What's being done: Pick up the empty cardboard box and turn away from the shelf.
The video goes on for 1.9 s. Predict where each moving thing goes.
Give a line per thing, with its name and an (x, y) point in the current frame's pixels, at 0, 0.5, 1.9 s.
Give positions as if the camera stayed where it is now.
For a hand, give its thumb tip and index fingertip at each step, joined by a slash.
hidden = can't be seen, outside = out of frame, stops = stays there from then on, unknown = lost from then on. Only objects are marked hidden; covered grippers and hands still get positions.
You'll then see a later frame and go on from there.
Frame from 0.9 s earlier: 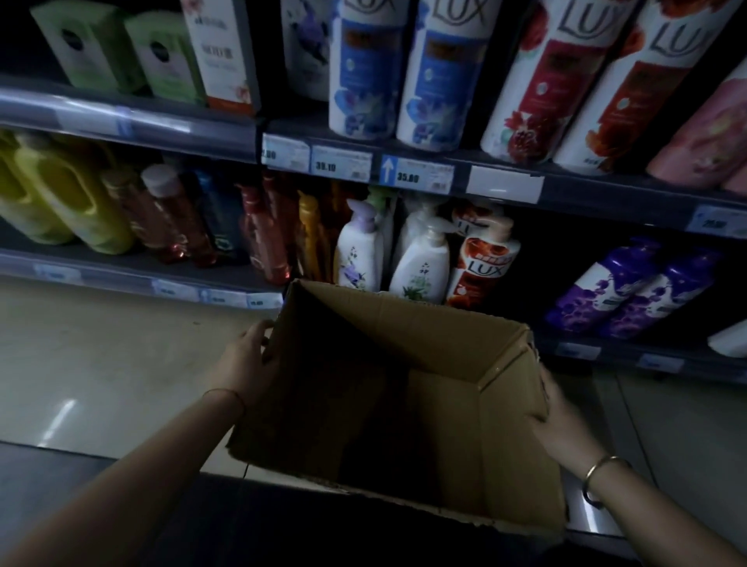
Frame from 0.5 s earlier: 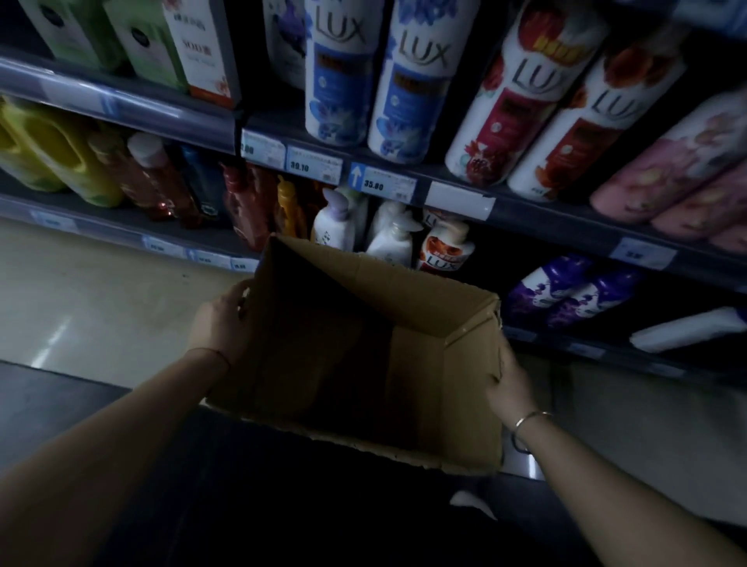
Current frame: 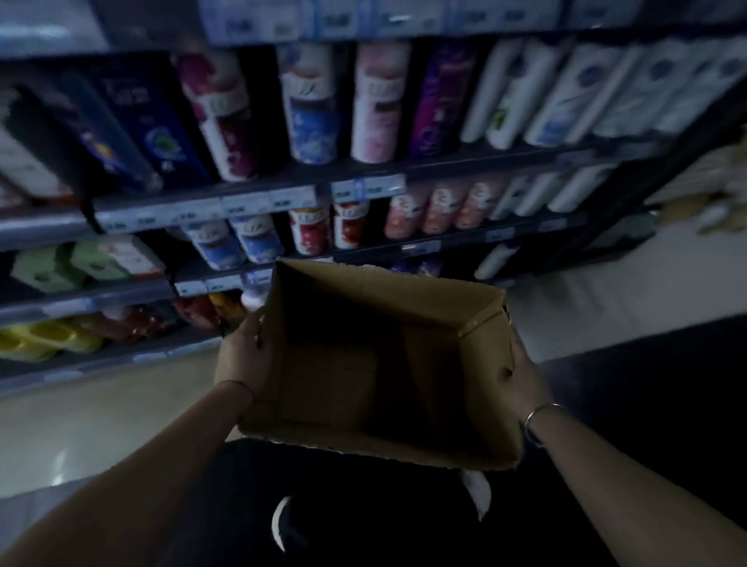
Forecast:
empty brown cardboard box: (381, 365) (681, 404) outside
left hand: (265, 337)/(267, 309) (555, 311)/(553, 289) outside
right hand: (505, 373)/(511, 321) outside outside

